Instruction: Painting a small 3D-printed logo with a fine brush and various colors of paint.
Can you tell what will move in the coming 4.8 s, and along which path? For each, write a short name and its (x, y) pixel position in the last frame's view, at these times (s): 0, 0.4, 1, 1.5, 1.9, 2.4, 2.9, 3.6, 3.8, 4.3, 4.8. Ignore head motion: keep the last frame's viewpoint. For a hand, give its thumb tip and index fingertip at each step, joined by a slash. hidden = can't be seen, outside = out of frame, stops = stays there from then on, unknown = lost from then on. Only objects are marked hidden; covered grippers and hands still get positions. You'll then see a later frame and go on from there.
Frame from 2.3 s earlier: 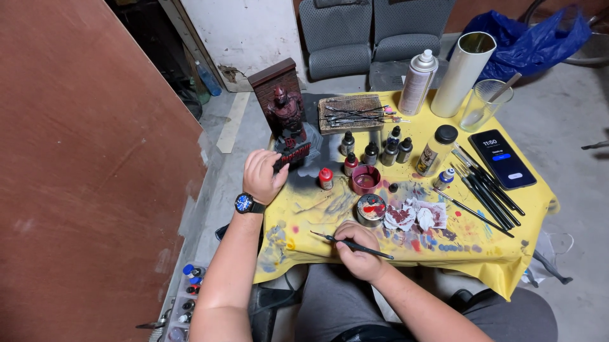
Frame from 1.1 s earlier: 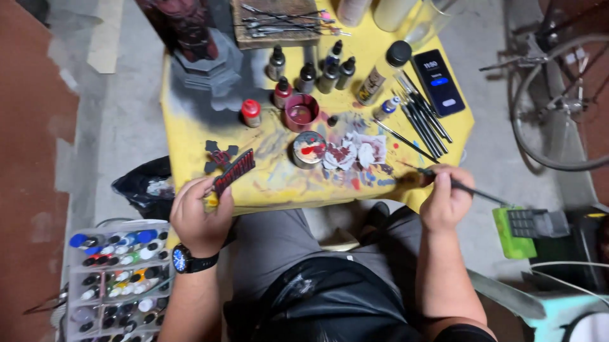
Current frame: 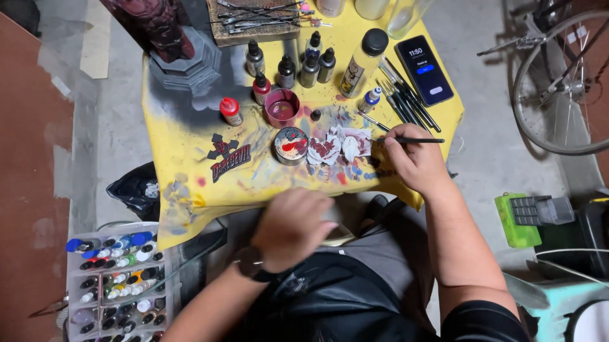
fine black-handled paintbrush: (409, 141) (412, 139) (417, 147) (399, 123) (402, 111) (474, 111) (484, 107) (342, 201) (315, 198) (299, 191) (298, 193)
left hand: (336, 222)/(331, 202) (382, 192)/(372, 163) (380, 179)/(372, 162) (379, 177)/(370, 165) (379, 178)/(369, 165) (383, 188)/(378, 171) (337, 217)/(339, 219) (216, 190)/(196, 172) (216, 189)/(201, 170) (213, 187)/(206, 173) (215, 188)/(208, 173)
right hand: (390, 138)/(388, 138) (393, 139)/(392, 140) (398, 144)/(396, 147) (382, 125)/(384, 127) (382, 116)/(385, 121) (471, 100)/(456, 94) (480, 101)/(464, 90) (329, 201)/(322, 191) (300, 198)/(297, 190) (290, 189)/(286, 183) (284, 192)/(281, 187)

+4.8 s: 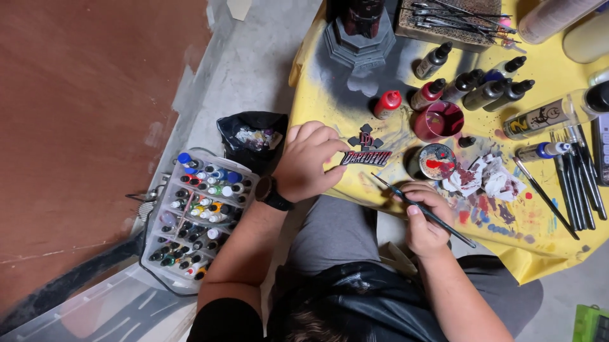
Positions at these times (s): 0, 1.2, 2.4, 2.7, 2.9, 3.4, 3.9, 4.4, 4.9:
black and red Daredevil logo plate: (366, 159) (353, 152) (347, 152) stops
fine black-handled paintbrush: (424, 211) (425, 210) (400, 199) (399, 198) (441, 228) (549, 249) (566, 226) (569, 226) (572, 229)
left hand: (343, 169)/(346, 152) (335, 163)/(335, 149) (325, 160)/(328, 147) (325, 160)/(328, 148) (326, 161)/(328, 148) (329, 159)/(323, 142) (461, 233)/(466, 222) (502, 224)/(496, 210) (513, 217)/(517, 193)
right hand: (411, 203)/(408, 196) (411, 204)/(410, 197) (389, 187)/(388, 181) (387, 186)/(389, 181) (423, 214)/(422, 207) (530, 228)/(520, 225) (545, 204)/(539, 203) (547, 208)/(542, 207) (548, 208)/(542, 207)

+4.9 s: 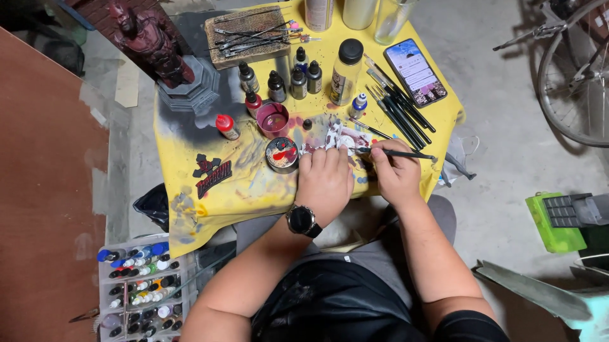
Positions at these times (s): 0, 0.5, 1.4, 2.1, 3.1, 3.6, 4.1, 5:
fine black-handled paintbrush: (399, 154) (390, 158) (419, 165) (383, 190) (272, 197) (248, 188) (242, 188) (240, 187)
left hand: (350, 167)/(343, 147) (343, 165)/(339, 148) (342, 165)/(337, 154) (238, 210)/(219, 228) (202, 199)/(189, 185) (198, 198)/(186, 199) stops
right hand: (376, 147)/(373, 148) (372, 155)/(376, 151) (404, 160)/(409, 155) (367, 193)/(372, 180) (252, 189)/(253, 184) (228, 180)/(229, 173) (225, 179)/(226, 174) (224, 179)/(224, 174)

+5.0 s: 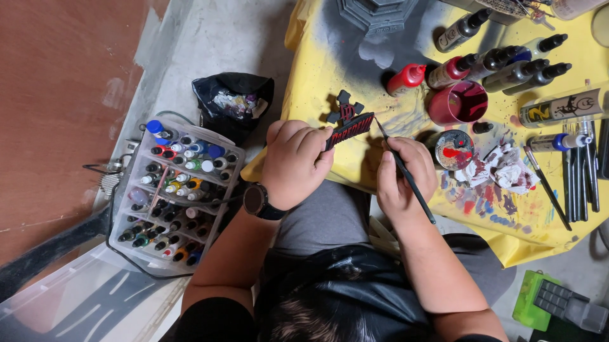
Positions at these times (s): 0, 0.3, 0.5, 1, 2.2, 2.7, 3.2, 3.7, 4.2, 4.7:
fine black-handled paintbrush: (405, 171) (410, 177) (407, 174) (408, 177) (409, 178) (403, 176) (405, 179) (413, 187) (405, 182) (403, 183)
right hand: (391, 150)/(390, 143) (393, 154)/(393, 149) (391, 152)/(392, 146) (392, 155)/(392, 148) (390, 155)/(390, 148) (385, 153)/(385, 146) (382, 157)/(383, 151) (393, 166)/(392, 159) (387, 158)/(385, 152) (383, 161)/(381, 154)

